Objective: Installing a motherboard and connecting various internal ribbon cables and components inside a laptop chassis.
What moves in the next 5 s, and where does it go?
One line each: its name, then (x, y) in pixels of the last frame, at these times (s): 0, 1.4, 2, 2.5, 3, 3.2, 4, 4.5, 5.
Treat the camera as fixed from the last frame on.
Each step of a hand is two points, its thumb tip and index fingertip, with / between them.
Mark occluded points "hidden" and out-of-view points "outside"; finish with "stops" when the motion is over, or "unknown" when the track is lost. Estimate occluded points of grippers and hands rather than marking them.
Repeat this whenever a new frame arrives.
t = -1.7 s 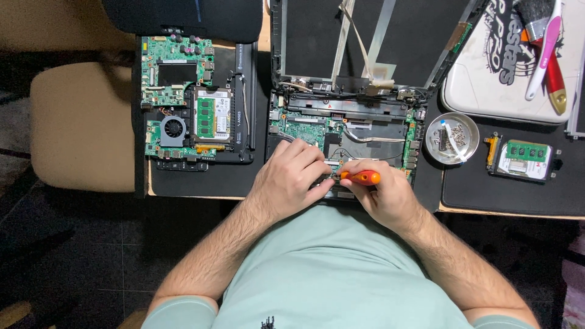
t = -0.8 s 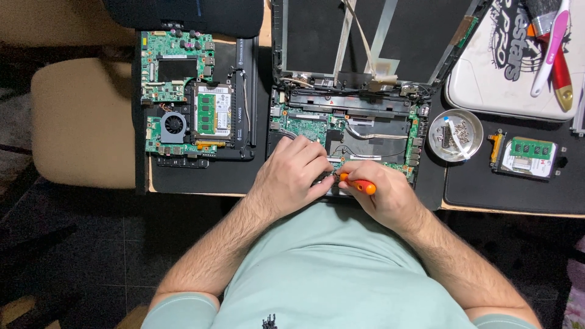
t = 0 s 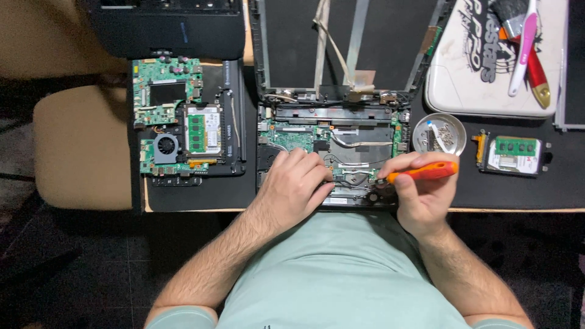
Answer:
red and orange screwdriver: (420, 173) (417, 178) (418, 179) (425, 176) (426, 177) (422, 178) (377, 196) (380, 197) (393, 195)
left hand: (331, 184)/(327, 180) (365, 165)/(356, 168) (363, 165)/(357, 169) (367, 165)/(357, 170) (363, 165)/(352, 170) (332, 159)/(331, 161) (340, 179)/(336, 173) stops
right hand: (400, 173)/(418, 165) (389, 171)/(413, 171) (390, 171)/(415, 173) (399, 169)/(421, 169) (400, 169)/(423, 169) (389, 171)/(411, 171) (355, 190)/(364, 187) (356, 191)/(365, 186) (364, 186)/(374, 183)

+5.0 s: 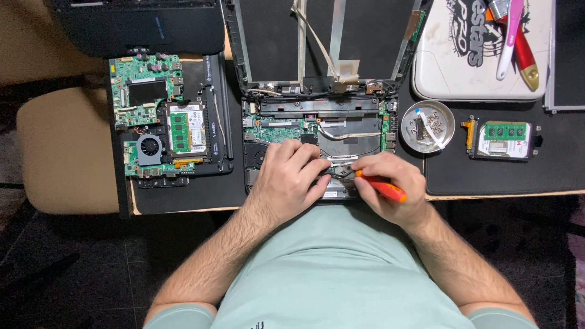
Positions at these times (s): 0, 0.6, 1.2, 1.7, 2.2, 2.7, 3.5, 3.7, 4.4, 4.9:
red and orange screwdriver: (381, 186) (344, 178) (347, 184) (349, 216) (369, 217) (383, 206) (373, 208) (371, 207) (385, 203) (449, 122)
left hand: (328, 173)/(324, 166) (329, 174)/(325, 168) (331, 176)/(326, 166) (324, 179)/(323, 178) (325, 179)/(324, 183) (336, 178)/(335, 181) (341, 187)/(335, 188) (340, 187)/(335, 188) (345, 195)/(338, 186) (293, 192)/(281, 187)
right hand: (352, 179)/(362, 176) (347, 167)/(343, 164) (344, 170)/(348, 169) (334, 182)/(338, 190) (340, 184)/(354, 194) (354, 182)/(376, 201) (346, 186)/(360, 199) (344, 188)/(358, 198) (357, 184)/(373, 196) (446, 115)/(457, 123)

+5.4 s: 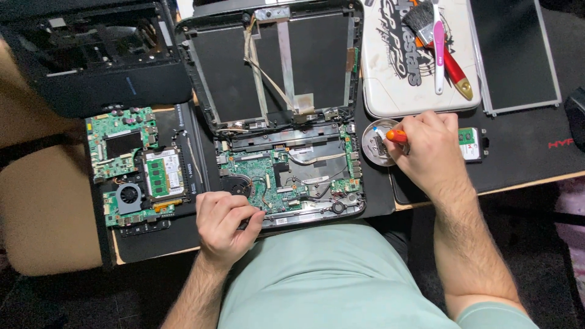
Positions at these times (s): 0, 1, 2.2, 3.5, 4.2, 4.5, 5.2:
red and orange screwdriver: (396, 136) (377, 189) (402, 183) (374, 213) (370, 218) (388, 198) (388, 183)
left hand: (263, 210)/(256, 214) (252, 201)/(250, 206) (301, 183)/(300, 183) (336, 177)/(326, 182) (338, 176)/(327, 182) (334, 180)/(333, 180) (334, 186)/(337, 183)
right hand: (395, 141)/(401, 137) (346, 182)/(365, 194) (386, 181)/(380, 192) (349, 199)/(356, 204) (348, 200)/(354, 208) (357, 194)/(378, 186) (362, 183)/(394, 172)

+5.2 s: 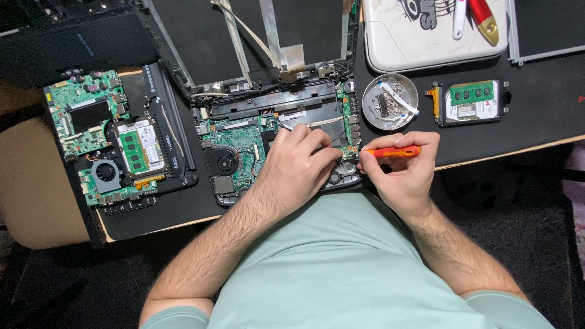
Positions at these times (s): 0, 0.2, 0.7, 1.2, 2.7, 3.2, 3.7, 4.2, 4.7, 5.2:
red and orange screwdriver: (391, 153) (391, 152) (392, 152) (385, 161) (354, 168) (347, 168) (345, 168) (342, 163) (345, 166) (350, 165)
left hand: (331, 158)/(334, 155) (330, 157)/(334, 157) (332, 159)/(336, 155) (326, 162)/(325, 162) (323, 158)/(318, 159) stops
right hand: (362, 154)/(399, 141) (363, 153)/(395, 141) (366, 153)/(400, 141) (353, 161)/(391, 143) (339, 168)/(351, 161) (339, 169)/(333, 159) (340, 168)/(332, 162) (345, 167)/(322, 152) (348, 176)/(334, 154) (342, 173)/(339, 162)

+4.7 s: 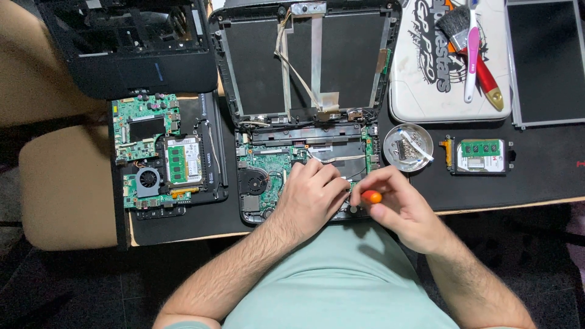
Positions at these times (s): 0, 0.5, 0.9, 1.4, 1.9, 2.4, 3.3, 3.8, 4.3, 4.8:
red and orange screwdriver: (369, 196) (374, 196) (366, 195) (370, 198) (378, 184) (382, 188) (386, 189) (387, 187) stops
right hand: (371, 205)/(359, 185) (367, 202)/(364, 193) (370, 199)/(356, 194) (387, 205)/(363, 181) (369, 192)/(363, 179) (376, 192)/(367, 182) (384, 193)/(375, 184) (387, 190)/(379, 181) (396, 185)/(386, 178) (399, 183)/(388, 176)

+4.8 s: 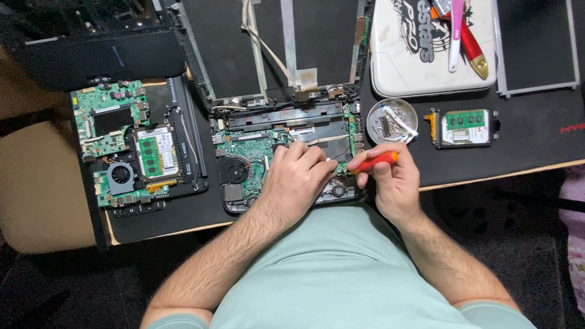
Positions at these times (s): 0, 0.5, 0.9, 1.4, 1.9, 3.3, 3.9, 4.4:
red and orange screwdriver: (375, 163) (377, 162) (375, 162) (376, 160) (380, 161) (377, 160) (452, 124) (394, 103)
right hand: (383, 161)/(373, 155) (382, 161)/(373, 154) (378, 162)/(371, 155) (380, 158)/(373, 153) (390, 157)/(378, 153) (392, 155)/(380, 150) (421, 126)/(430, 119) (376, 111)/(412, 78)

